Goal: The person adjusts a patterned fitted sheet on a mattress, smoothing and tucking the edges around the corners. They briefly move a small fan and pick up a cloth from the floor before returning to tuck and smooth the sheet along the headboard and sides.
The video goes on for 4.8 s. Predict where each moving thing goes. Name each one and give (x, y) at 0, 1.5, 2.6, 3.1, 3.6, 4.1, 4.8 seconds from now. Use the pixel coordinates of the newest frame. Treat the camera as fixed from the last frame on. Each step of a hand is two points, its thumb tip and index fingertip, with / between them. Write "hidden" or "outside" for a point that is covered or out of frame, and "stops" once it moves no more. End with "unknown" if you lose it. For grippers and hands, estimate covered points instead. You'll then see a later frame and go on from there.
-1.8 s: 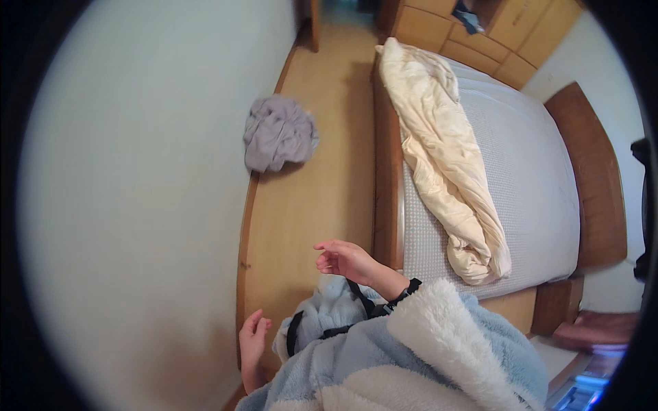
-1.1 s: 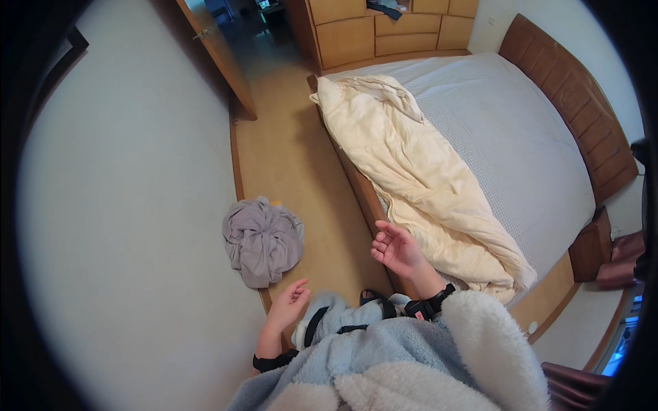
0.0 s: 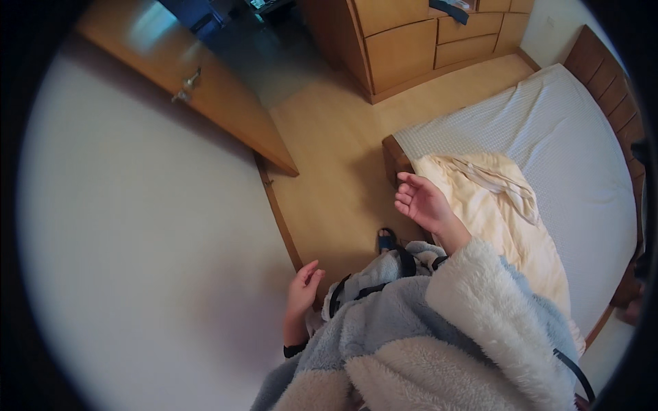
left hand: (318, 271)/(316, 261) (397, 35)/(402, 37) (505, 23)/(508, 27) (521, 22)/(522, 25) (553, 38)/(554, 42) (576, 65)/(577, 72) (564, 45)/(562, 50)
right hand: (415, 177)/(403, 176) (444, 39)/(439, 33) (548, 47)/(547, 44) (581, 61)/(580, 60) (584, 80)/(587, 87) (543, 5)/(548, 11) (558, 47)/(556, 49)

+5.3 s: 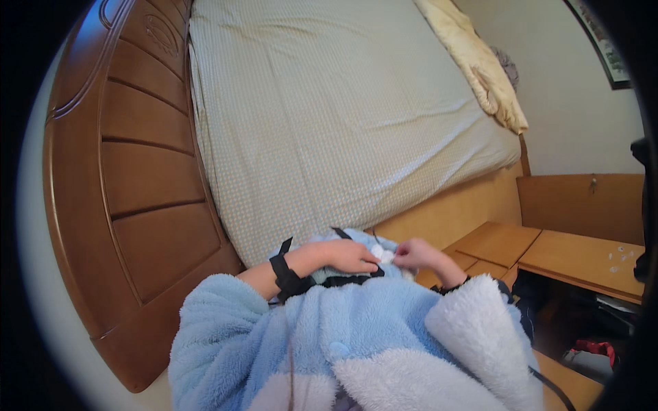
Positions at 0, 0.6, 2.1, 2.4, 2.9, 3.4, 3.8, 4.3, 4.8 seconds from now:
patterned fitted sheet: (334, 103) (334, 103) (334, 103) (334, 103) (309, 72) (320, 64) (310, 53) stops
left hand: (374, 272)/(375, 264) (376, 268)/(377, 259) (229, 156)/(220, 158) (215, 132)/(200, 137) (218, 121)/(196, 128) (232, 107)/(225, 109) (219, 98)/(221, 108) (211, 86)/(210, 89) (220, 99)/(232, 105)
right hand: (394, 262)/(398, 259) (434, 203)/(436, 207) (350, 33)/(351, 35) (261, 105)/(260, 94) (263, 131)/(262, 112) (232, 64)/(234, 61) (209, 85)/(217, 73) (207, 80)/(211, 72) (196, 58)/(189, 66)

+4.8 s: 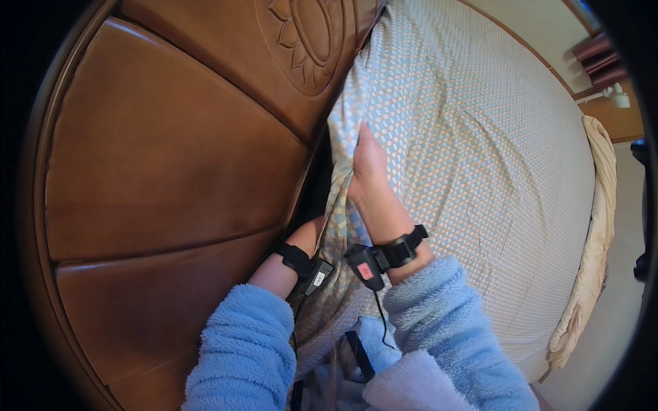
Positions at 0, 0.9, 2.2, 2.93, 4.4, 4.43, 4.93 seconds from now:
patterned fitted sheet: (478, 170) (479, 173) (460, 173) (450, 175) (447, 231) (442, 233) (421, 266)
left hand: (355, 209)/(365, 216) (358, 229)/(366, 219) (289, 313)/(303, 313) (269, 344)/(271, 347) (281, 368)/(281, 369) (279, 366)/(282, 367) (282, 361)/(275, 349)
right hand: (364, 123)/(345, 122) (337, 197)/(341, 198) (328, 263)/(322, 243) (300, 262)/(304, 232) (353, 374)/(351, 375) (355, 373)/(352, 374) (361, 379)/(360, 377)

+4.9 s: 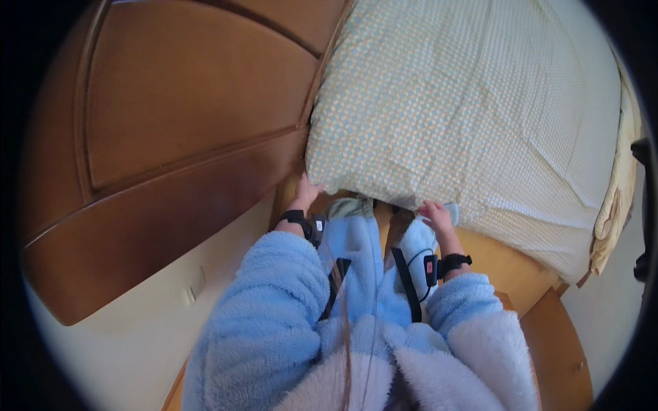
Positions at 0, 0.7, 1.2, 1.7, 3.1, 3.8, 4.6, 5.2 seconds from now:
patterned fitted sheet: (468, 103) (476, 104) (476, 127) (457, 99) (495, 86) (471, 84) (489, 63) (473, 83)
left hand: (322, 184)/(313, 171) (296, 180)/(287, 182) (305, 158)/(291, 150) (317, 163)/(316, 130) (411, 205)/(406, 204) (324, 109)/(295, 108) (339, 111)/(342, 125) (323, 153)/(330, 159)
right hand: (425, 201)/(422, 203) (442, 208)/(439, 211) (478, 227)/(465, 234) (481, 230)/(470, 223) (481, 243)/(473, 241) (476, 249)/(469, 249) (486, 180)/(495, 181) (348, 157)/(344, 128)

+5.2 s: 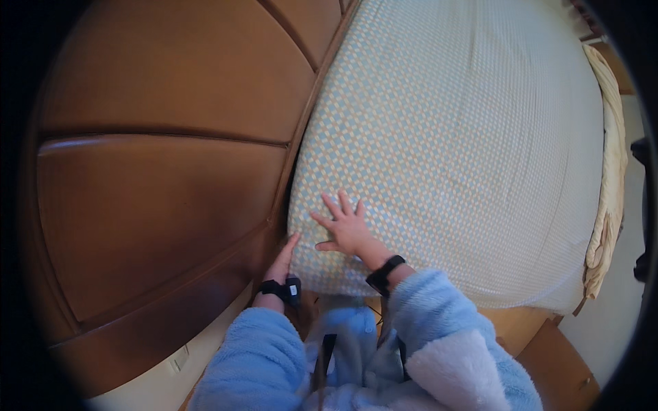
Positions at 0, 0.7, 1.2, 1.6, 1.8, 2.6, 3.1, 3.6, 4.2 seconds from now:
patterned fitted sheet: (458, 144) (462, 156) (475, 119) (485, 110) (469, 112) (475, 81) (473, 84) (484, 85) (475, 84)
left hand: (298, 237)/(306, 239) (361, 236)/(365, 202) (289, 268)/(280, 253) (352, 91)/(330, 72) (351, 44)/(324, 50) (365, 22)/(375, 35) (360, 41)/(369, 55) (356, 47)/(368, 58) (338, 88)/(349, 103)
right hand: (323, 244)/(319, 212) (433, 217)/(448, 196) (468, 269)/(483, 259) (433, 162)/(428, 171) (418, 158)/(414, 169) (420, 162)/(415, 176) (421, 162)/(416, 176) (419, 166)/(414, 180) (420, 168)/(414, 182)

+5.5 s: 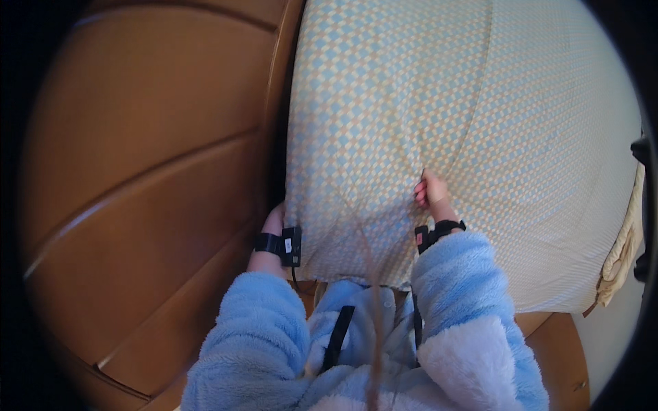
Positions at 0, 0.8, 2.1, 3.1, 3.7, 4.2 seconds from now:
patterned fitted sheet: (468, 128) (454, 153) (494, 56) stops
left hand: (293, 193)/(307, 197) (303, 255)/(299, 247) (418, 283)/(435, 275) (387, 345)/(390, 323) (493, 367)/(505, 352) (541, 338)/(551, 323)
right hand: (424, 172)/(418, 189) (438, 190)/(432, 192) (507, 284)/(514, 288) (492, 373)/(491, 369) (522, 381)/(524, 375) (546, 375)/(547, 369)

